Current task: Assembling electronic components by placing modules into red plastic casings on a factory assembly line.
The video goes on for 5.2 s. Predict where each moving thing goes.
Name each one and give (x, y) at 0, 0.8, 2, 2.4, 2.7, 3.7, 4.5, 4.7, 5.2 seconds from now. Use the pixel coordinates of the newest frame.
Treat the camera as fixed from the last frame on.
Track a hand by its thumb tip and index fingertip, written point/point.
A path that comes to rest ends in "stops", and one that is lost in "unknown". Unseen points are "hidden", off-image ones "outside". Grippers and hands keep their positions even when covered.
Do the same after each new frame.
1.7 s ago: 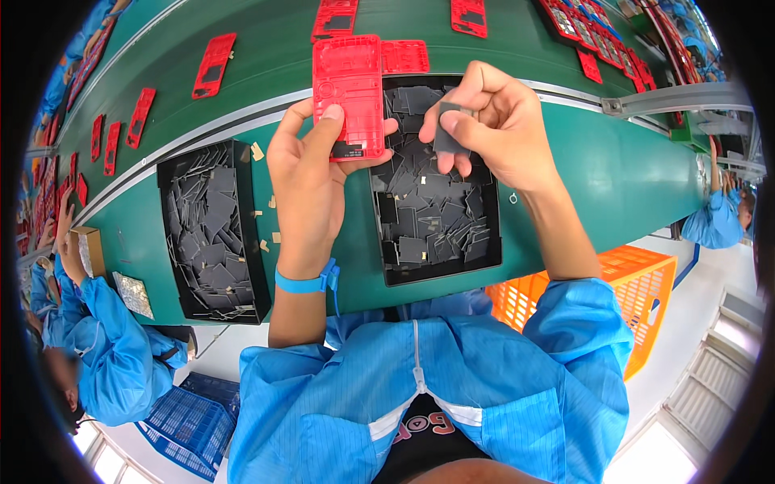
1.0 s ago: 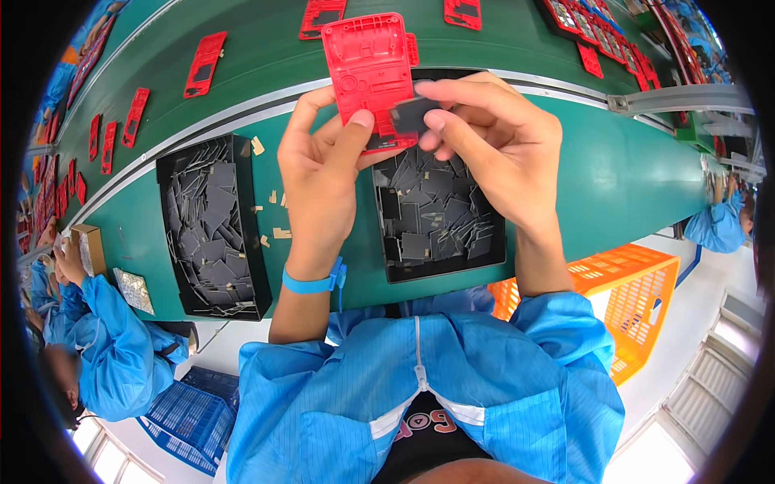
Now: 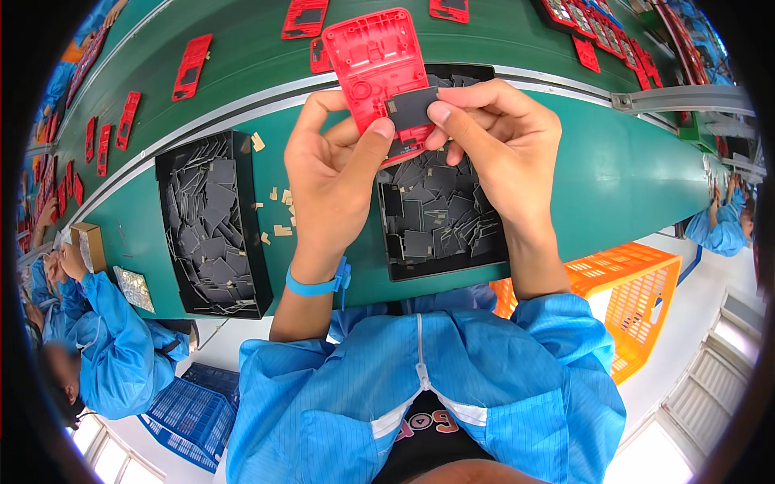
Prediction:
red plastic casing: (380, 82) (380, 82) (414, 94) (485, 5) outside stops
flat black module: (413, 108) (417, 104) (425, 125) (487, 13) (472, 4) stops
red plastic casing: (585, 53) (585, 53) (585, 53) (585, 53) (570, 45) (542, 31) outside stops
red plastic casing: hidden hidden (641, 65) (641, 65) (641, 65) (641, 65) (641, 65) (629, 56) (614, 46)
left hand: (384, 121)/(369, 102) (396, 123)/(389, 85) (406, 134)/(390, 89) (394, 118)/(374, 77) (384, 112)/(376, 81) (380, 113)/(387, 97) (385, 113)/(396, 101) (384, 112)/(397, 102) (380, 115)/(391, 106)
right hand: (438, 112)/(437, 102) (435, 115)/(438, 96) (415, 135)/(431, 138) (482, 10)/(492, 37) (529, 6)/(525, 15) (534, 52)/(561, 58) outside (611, 29)/(615, 29) (607, 55)/(617, 63)

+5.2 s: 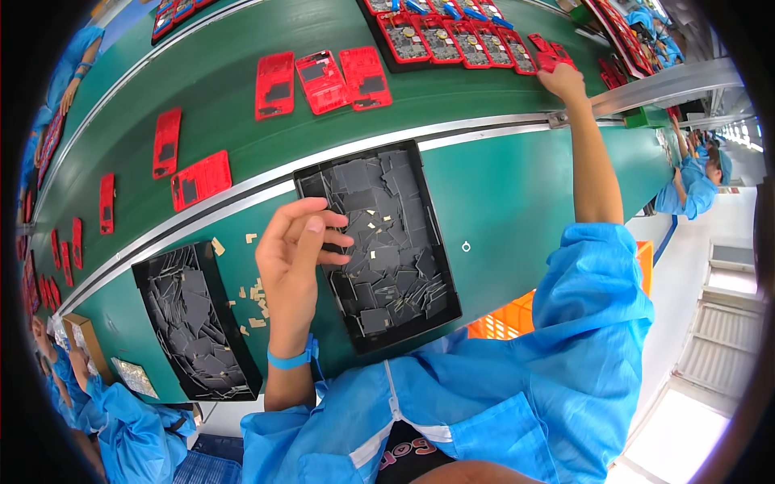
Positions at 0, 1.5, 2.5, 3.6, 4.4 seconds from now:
red plastic casing: (549, 62) (248, 257) (279, 265) (276, 255) (490, 53)
flat black module: hidden (347, 188) (321, 242) (306, 258) (491, 64)
left hand: (315, 218)/(326, 202) (291, 220)/(290, 182) (310, 225)/(309, 182) (318, 230)/(309, 202) (320, 223)/(305, 183)
right hand: (543, 71)/(555, 75) (375, 163)/(368, 168) (360, 217)/(353, 201) (347, 229)/(352, 224) (502, 58)/(497, 72)

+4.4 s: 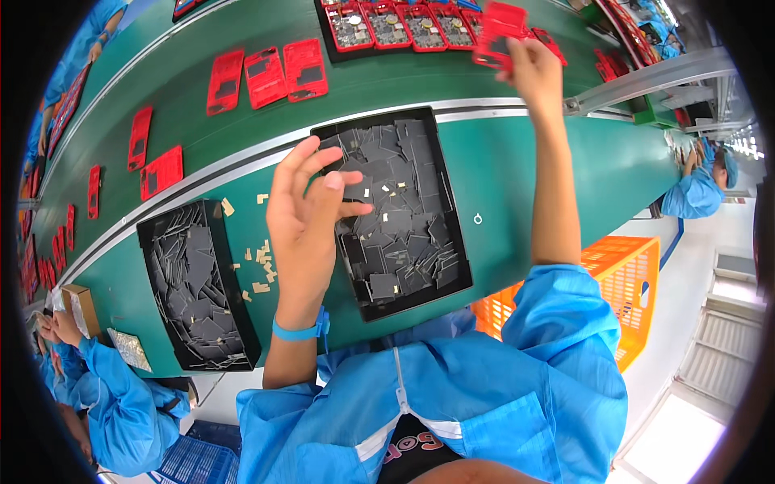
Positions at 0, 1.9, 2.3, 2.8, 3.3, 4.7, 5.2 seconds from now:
red plastic casing: (500, 35) (458, 65) stops
flat black module: (501, 46) (464, 70) stops
red plastic casing: hidden (285, 157) (301, 153) (313, 151) (318, 152) (325, 169) (332, 59)
flat black module: hidden hidden (371, 159) (344, 166) (348, 167) (345, 191) (338, 64)
left hand: (335, 175)/(322, 140) (277, 164)/(290, 141) (297, 169)/(292, 142) (324, 179)/(312, 142) (325, 181)/(311, 143) (353, 193)/(330, 149) (312, 171)/(304, 141)
right hand: (512, 42)/(507, 55) (368, 193)/(357, 176) (394, 155)/(385, 144) (374, 166)/(365, 149) (380, 161)/(372, 147) (360, 180)/(386, 192) (373, 42)/(392, 54)

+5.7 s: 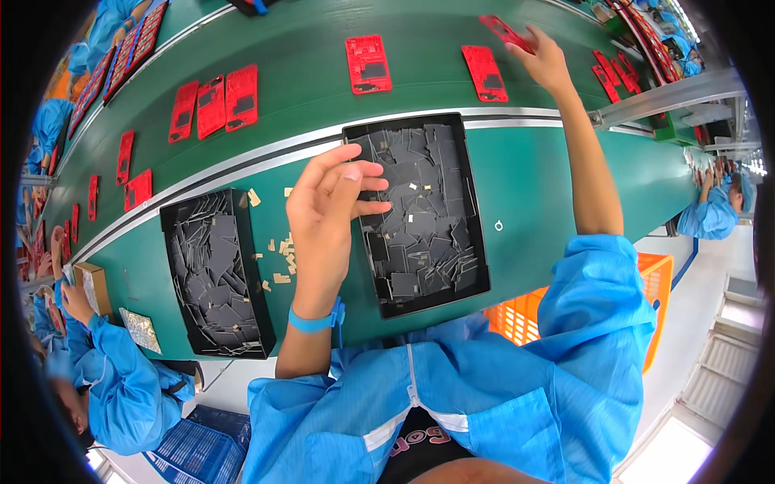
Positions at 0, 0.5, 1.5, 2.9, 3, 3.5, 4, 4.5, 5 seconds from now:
red plastic casing: (507, 34) (465, 45) (374, 66) stops
red plastic casing: (605, 83) (605, 83) (598, 76) (466, 60) stops
red plastic casing: (607, 67) (607, 67) (607, 67) (407, 159) (356, 136) (317, 128) (323, 136) (346, 145) (355, 156)
flat black module: hidden hidden hidden hidden hidden (385, 157) (402, 143) (433, 144) (407, 148)
left hand: (353, 170)/(363, 149) (357, 165)/(381, 155) (297, 163)/(311, 149) (357, 171)/(379, 167) (331, 165)/(347, 154) (318, 161)/(323, 135) (330, 168)/(327, 135) (349, 179)/(340, 140) (361, 186)/(347, 141)
right hand: (511, 48)/(529, 27) (453, 61)/(479, 28) (592, 78)/(612, 86) (437, 130)/(412, 86) (427, 129)/(415, 98) (396, 161)/(400, 152) (412, 160)/(412, 131) (433, 153)/(438, 144) (418, 156)/(406, 122)

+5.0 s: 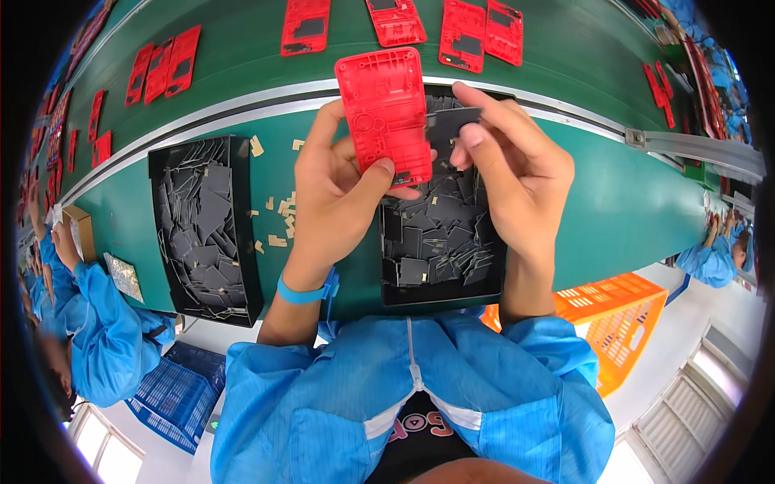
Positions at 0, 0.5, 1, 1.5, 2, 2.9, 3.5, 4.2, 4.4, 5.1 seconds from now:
red plastic casing: (385, 119) (387, 116) (387, 118) (363, 117) (388, 125) (388, 121) (376, 149) (444, 80) (519, 36) (447, 31)
flat black module: (453, 125) (419, 134) (416, 145) (394, 138) (409, 156) (406, 156) (419, 169) (472, 103) (526, 46) (454, 39)
red plastic casing: (654, 86) (654, 86) (654, 86) (654, 86) (654, 86) (654, 86) (654, 86) (654, 86) (654, 86) (625, 56)
left hand: (387, 157)/(378, 99) (386, 145)/(374, 95) (385, 148)/(374, 97) (389, 150)/(374, 100) (398, 163)/(382, 114) (403, 163)/(388, 118) (409, 182)/(411, 157) (396, 153)/(387, 121) (385, 146)/(391, 131) (385, 145)/(390, 133)
right hand: (464, 137)/(459, 93) (448, 143)/(445, 126) (440, 149)/(437, 134) (424, 158)/(417, 124) (419, 165)/(433, 170) (419, 171)/(440, 169) (416, 179)/(426, 180) (485, 98)/(477, 116) (521, 47)/(516, 55) (607, 56)/(630, 66)

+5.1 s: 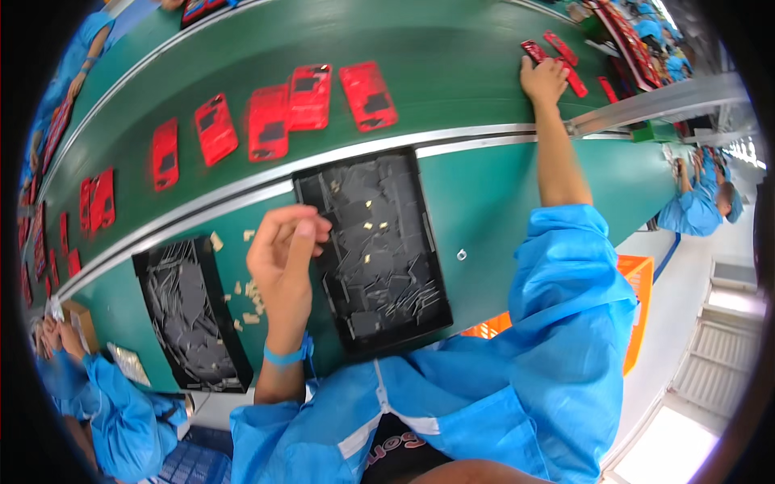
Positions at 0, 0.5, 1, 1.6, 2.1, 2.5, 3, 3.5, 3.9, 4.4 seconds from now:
red plastic casing: (535, 53) (426, 96) (256, 246) (228, 249) (272, 241) (281, 227) (267, 221) (270, 223) (273, 219) (277, 215)
flat black module: hidden hidden hidden (368, 209) (385, 185) (392, 183) (355, 217) (338, 211) (334, 216) (326, 218)
left hand: (307, 222)/(312, 211) (324, 226)/(332, 204) (273, 218)/(294, 183) (252, 218)/(255, 194) (277, 212)/(288, 195) (276, 212)/(295, 198) (293, 225)/(291, 194) (305, 230)/(297, 200) stops
right hand: (522, 58)/(547, 59) (452, 106)/(459, 99) (374, 214)/(364, 192) (380, 207)/(383, 203) (390, 213)/(389, 198) (398, 191)/(389, 157) (369, 220)/(349, 182) (360, 212)/(355, 184) (355, 215)/(347, 196) (349, 221)/(335, 199)

